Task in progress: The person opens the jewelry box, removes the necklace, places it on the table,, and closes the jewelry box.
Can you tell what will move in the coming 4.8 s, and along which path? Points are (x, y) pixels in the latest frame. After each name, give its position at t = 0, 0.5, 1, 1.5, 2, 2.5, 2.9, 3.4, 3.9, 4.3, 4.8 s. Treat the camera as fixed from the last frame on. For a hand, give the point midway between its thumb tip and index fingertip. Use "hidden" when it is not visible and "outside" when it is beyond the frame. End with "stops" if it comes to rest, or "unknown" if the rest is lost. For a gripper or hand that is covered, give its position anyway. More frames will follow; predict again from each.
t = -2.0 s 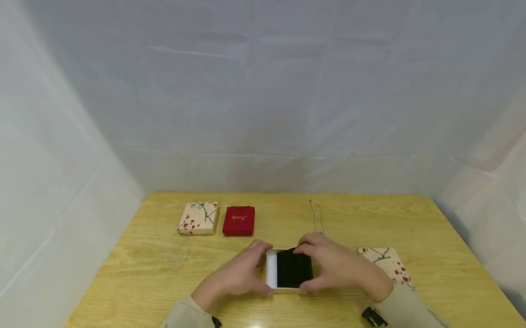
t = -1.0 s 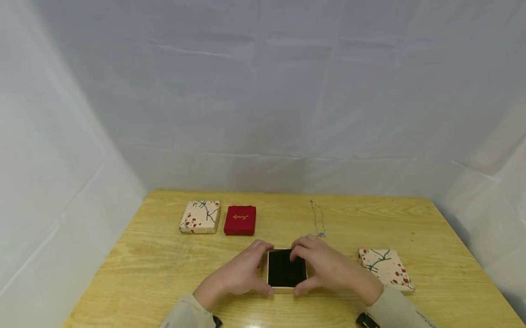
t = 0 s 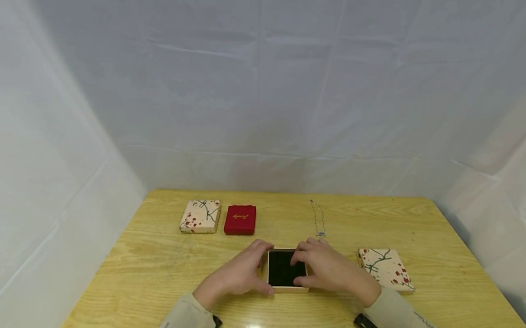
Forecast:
beige jewelry box base: (287, 272) (287, 271) (288, 271) (288, 271) (288, 272) (288, 272) (289, 272) (287, 274) (283, 288) (281, 290) (278, 290)
floral jewelry box lid: (387, 268) (387, 268) (387, 268) (373, 270) (375, 271) (366, 267) (345, 261) (312, 261) (291, 263) (285, 266) (283, 267)
right hand: (285, 270) (292, 260) (321, 252) (349, 259) (361, 267) (350, 260) (329, 252) (299, 252) (280, 256) (275, 257) (274, 259)

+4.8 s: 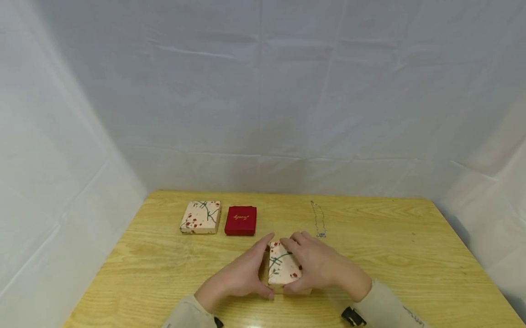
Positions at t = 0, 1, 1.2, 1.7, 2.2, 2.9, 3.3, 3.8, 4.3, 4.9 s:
floral jewelry box lid: (284, 265) (284, 270) (284, 270) (284, 269) (288, 270) (289, 270) (291, 264) (293, 241) (288, 222) (287, 218)
left hand: (268, 258) (268, 265) (268, 265) (270, 264) (269, 265) (269, 264) (268, 259) (263, 252) (259, 253) (256, 253)
right hand: (274, 260) (273, 266) (273, 266) (272, 267) (281, 268) (287, 267) (290, 262) (292, 240) (286, 221) (285, 216)

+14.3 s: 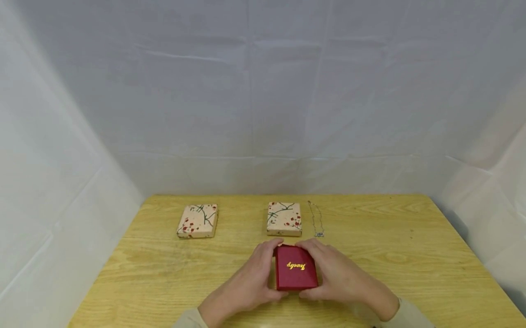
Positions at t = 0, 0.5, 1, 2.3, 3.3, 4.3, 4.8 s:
red jewelry box lid with gold lettering: (296, 268) (295, 267) (299, 264) (351, 264) (369, 275) stops
red jewelry box base: (276, 268) (276, 268) (277, 268) (285, 276) (285, 279) stops
black necklace display pad: hidden hidden (276, 268) (284, 273) (285, 276) stops
left hand: (278, 262) (277, 261) (276, 261) (270, 269) (271, 276) stops
right hand: (288, 265) (288, 264) (291, 261) (339, 262) (357, 273) (357, 275) (330, 263)

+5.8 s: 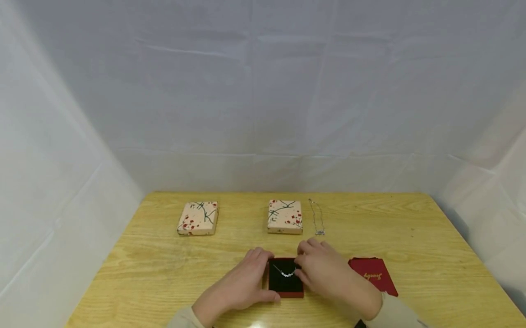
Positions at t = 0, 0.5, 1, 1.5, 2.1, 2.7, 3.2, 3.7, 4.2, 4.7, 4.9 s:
black necklace display pad: (284, 275) (284, 275) (284, 275) (285, 275) (286, 275) (286, 271) (287, 264) (287, 261) stops
silver beaded necklace: (286, 274) (286, 274) (286, 274) (286, 275) (285, 278) (286, 271) (288, 265) (288, 262) stops
left hand: (272, 272) (272, 272) (272, 273) (272, 273) (272, 273) (271, 275) (272, 269) (270, 255) stops
right hand: (289, 267) (289, 268) (289, 265) (291, 264) (287, 263) (287, 255) (290, 250) (290, 247) (289, 245) (286, 249) (282, 256)

